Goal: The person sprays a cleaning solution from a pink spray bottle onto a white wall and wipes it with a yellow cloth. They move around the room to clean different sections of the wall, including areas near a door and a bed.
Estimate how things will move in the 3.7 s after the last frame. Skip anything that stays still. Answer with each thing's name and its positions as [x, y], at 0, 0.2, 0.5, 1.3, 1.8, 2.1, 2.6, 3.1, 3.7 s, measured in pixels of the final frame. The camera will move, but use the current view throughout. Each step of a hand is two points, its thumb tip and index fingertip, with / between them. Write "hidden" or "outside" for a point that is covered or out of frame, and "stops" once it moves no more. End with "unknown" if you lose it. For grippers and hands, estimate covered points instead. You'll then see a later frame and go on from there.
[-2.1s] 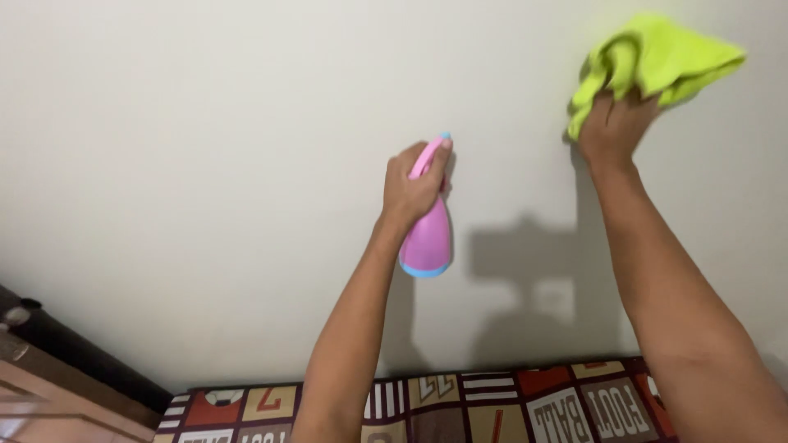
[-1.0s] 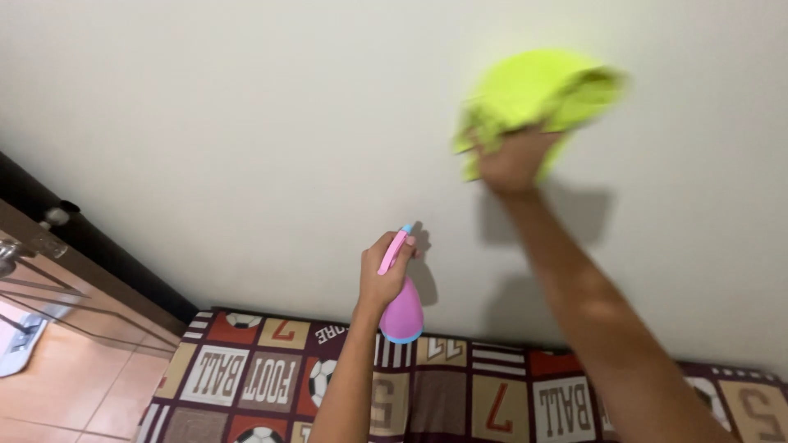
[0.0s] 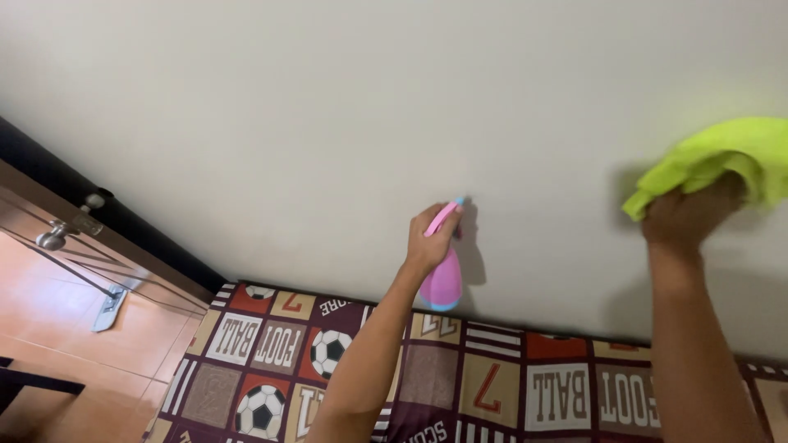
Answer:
pink spray bottle: [442, 267] [430, 289] [387, 326] [376, 253] [260, 382] [265, 395] [290, 348] [365, 285] [321, 359]
yellow cloth: [720, 158] [671, 167] [467, 193] [614, 186] [355, 197] [238, 212] [442, 276] [567, 87] [461, 263]
left hand: [459, 209]/[456, 221] [437, 235]/[437, 245] [387, 275]/[389, 279] [377, 207]/[383, 216] [246, 337]/[256, 342] [249, 355]/[261, 356] [296, 315]/[300, 313] [359, 247]/[368, 251] [310, 326]/[318, 323]
right hand: [678, 168]/[697, 159] [606, 165]/[632, 143] [442, 198]/[446, 177] [472, 217]/[476, 192] [308, 225]/[307, 201] [245, 233]/[237, 220] [450, 295]/[458, 284] [499, 128]/[520, 88] [462, 274]/[458, 272]

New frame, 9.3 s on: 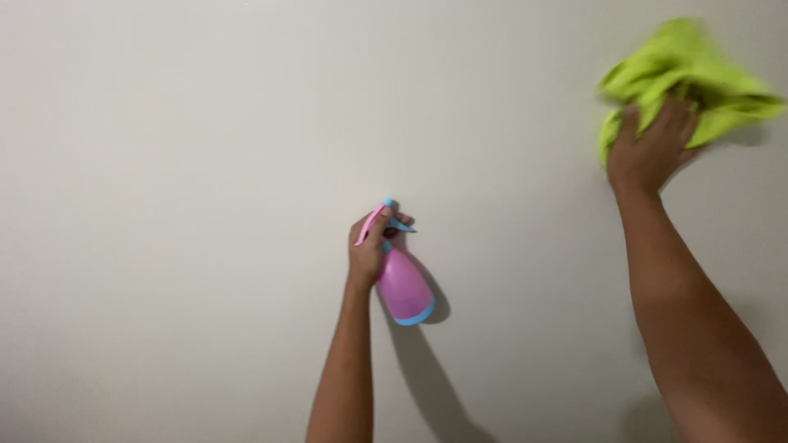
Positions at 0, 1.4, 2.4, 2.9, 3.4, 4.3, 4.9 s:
pink spray bottle: [400, 274] [405, 275] [393, 298] [384, 393] [409, 383] outside [405, 394]
yellow cloth: [681, 81] [692, 70] [599, 343] [419, 193] [593, 191] [400, 320] [604, 275]
left hand: [384, 212]/[399, 217] [395, 209]/[409, 217] [399, 230]/[405, 254] [384, 323]/[396, 341] [413, 313]/[424, 331] [423, 415]/[426, 418] [410, 332]/[413, 355]
right hand: [620, 109]/[657, 94] [605, 91]/[648, 71] [624, 322]/[592, 310] [390, 222]/[405, 197] [544, 204]/[586, 177] [401, 311]/[410, 284] [559, 275]/[600, 244]

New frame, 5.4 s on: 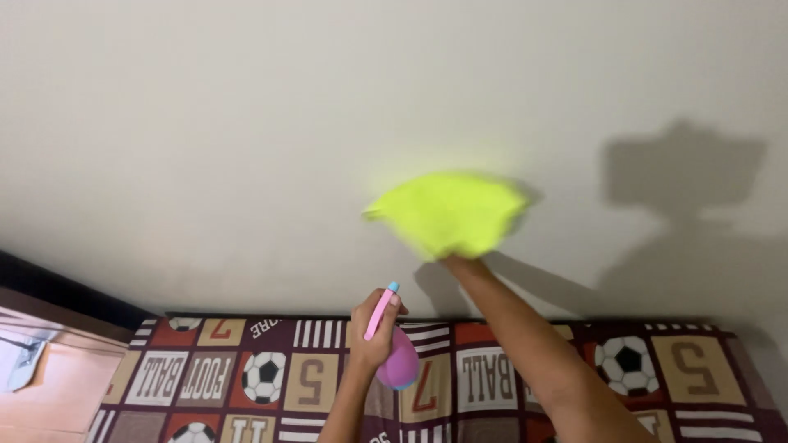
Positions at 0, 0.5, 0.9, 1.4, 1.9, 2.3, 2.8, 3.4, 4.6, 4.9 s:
pink spray bottle: [395, 348] [362, 380] [354, 379] [376, 361] [379, 380] [364, 403] [470, 352] [573, 383] [496, 415] [503, 398]
yellow cloth: [448, 213] [698, 184] [584, 260] [597, 251] [389, 223] [501, 257] [628, 158] outside [691, 372] [643, 337]
left hand: [397, 296]/[400, 309] [382, 328]/[386, 340] [366, 338]/[376, 346] [378, 327]/[387, 332] [358, 334]/[372, 341] [343, 353]/[359, 358] [414, 265]/[428, 265] [467, 296]/[480, 293] [528, 376]/[518, 356] [508, 377]/[495, 359]
right hand: [445, 211]/[463, 189] [623, 186]/[679, 189] [573, 234]/[603, 250] [561, 235]/[587, 246] [426, 261]/[411, 249] [515, 274]/[524, 259] [548, 181]/[566, 138] [683, 21]/outside [744, 369]/[694, 338] [695, 294]/[644, 280]

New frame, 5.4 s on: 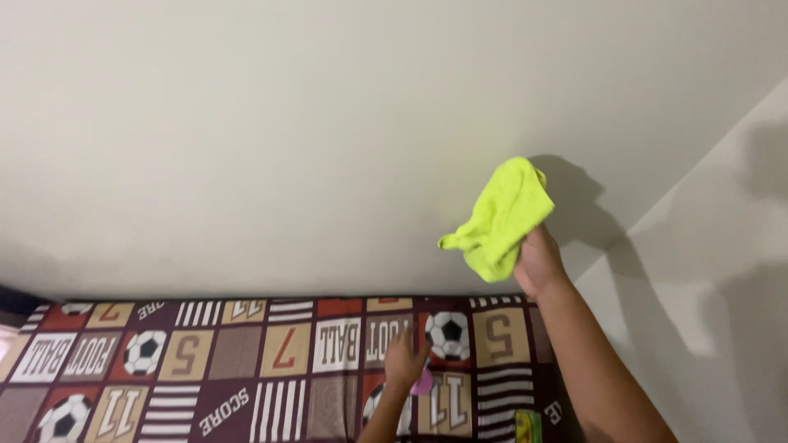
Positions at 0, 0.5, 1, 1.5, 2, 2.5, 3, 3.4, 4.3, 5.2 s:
yellow cloth: [502, 219] [476, 258] [470, 219] [471, 271] [474, 264] [475, 252] [443, 255] [457, 267] [426, 295] [466, 241]
left hand: [430, 344]/[413, 327] [466, 253]/[458, 235] [375, 187]/[384, 176] [382, 252]/[386, 252] [372, 256]/[367, 239] [355, 228]/[356, 215] [334, 205]/[342, 206] [439, 250]/[444, 254] [418, 258]/[420, 249] [407, 237]/[424, 238]
right hand: [529, 199]/[504, 189] [492, 222]/[471, 215] [566, 163]/[567, 148] [563, 235]/[554, 248] [600, 225]/[593, 226] [601, 220]/[613, 225] [581, 241]/[587, 234] [474, 253]/[475, 244] [451, 282]/[458, 268] [521, 232]/[494, 230]

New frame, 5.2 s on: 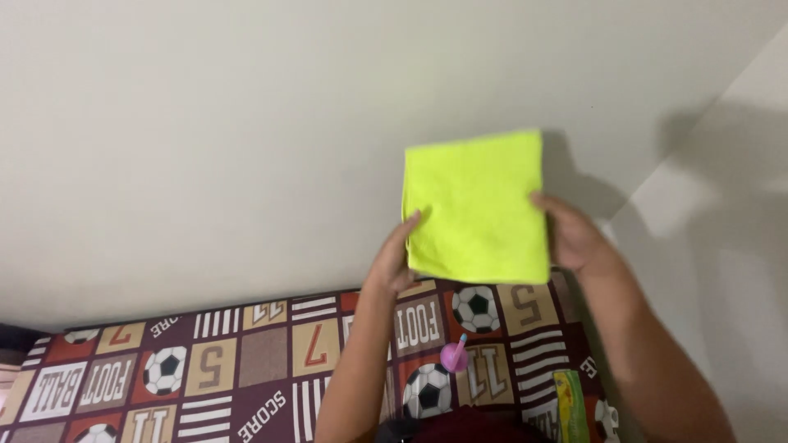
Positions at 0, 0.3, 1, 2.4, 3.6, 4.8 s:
pink spray bottle: [454, 356] [454, 356] [454, 356] [454, 356] [461, 331] [469, 4]
yellow cloth: [475, 208] [473, 295] [485, 218] [452, 243] [552, 353] outside
left hand: [417, 212]/[430, 211] [435, 277]/[445, 278] [424, 204]/[440, 206] [454, 186]/[464, 199] [467, 326]/[463, 328] outside
right hand: [532, 191]/[501, 193] [498, 264]/[488, 267] [551, 183]/[523, 188] [473, 257]/[466, 224] [570, 337]/[557, 339] outside

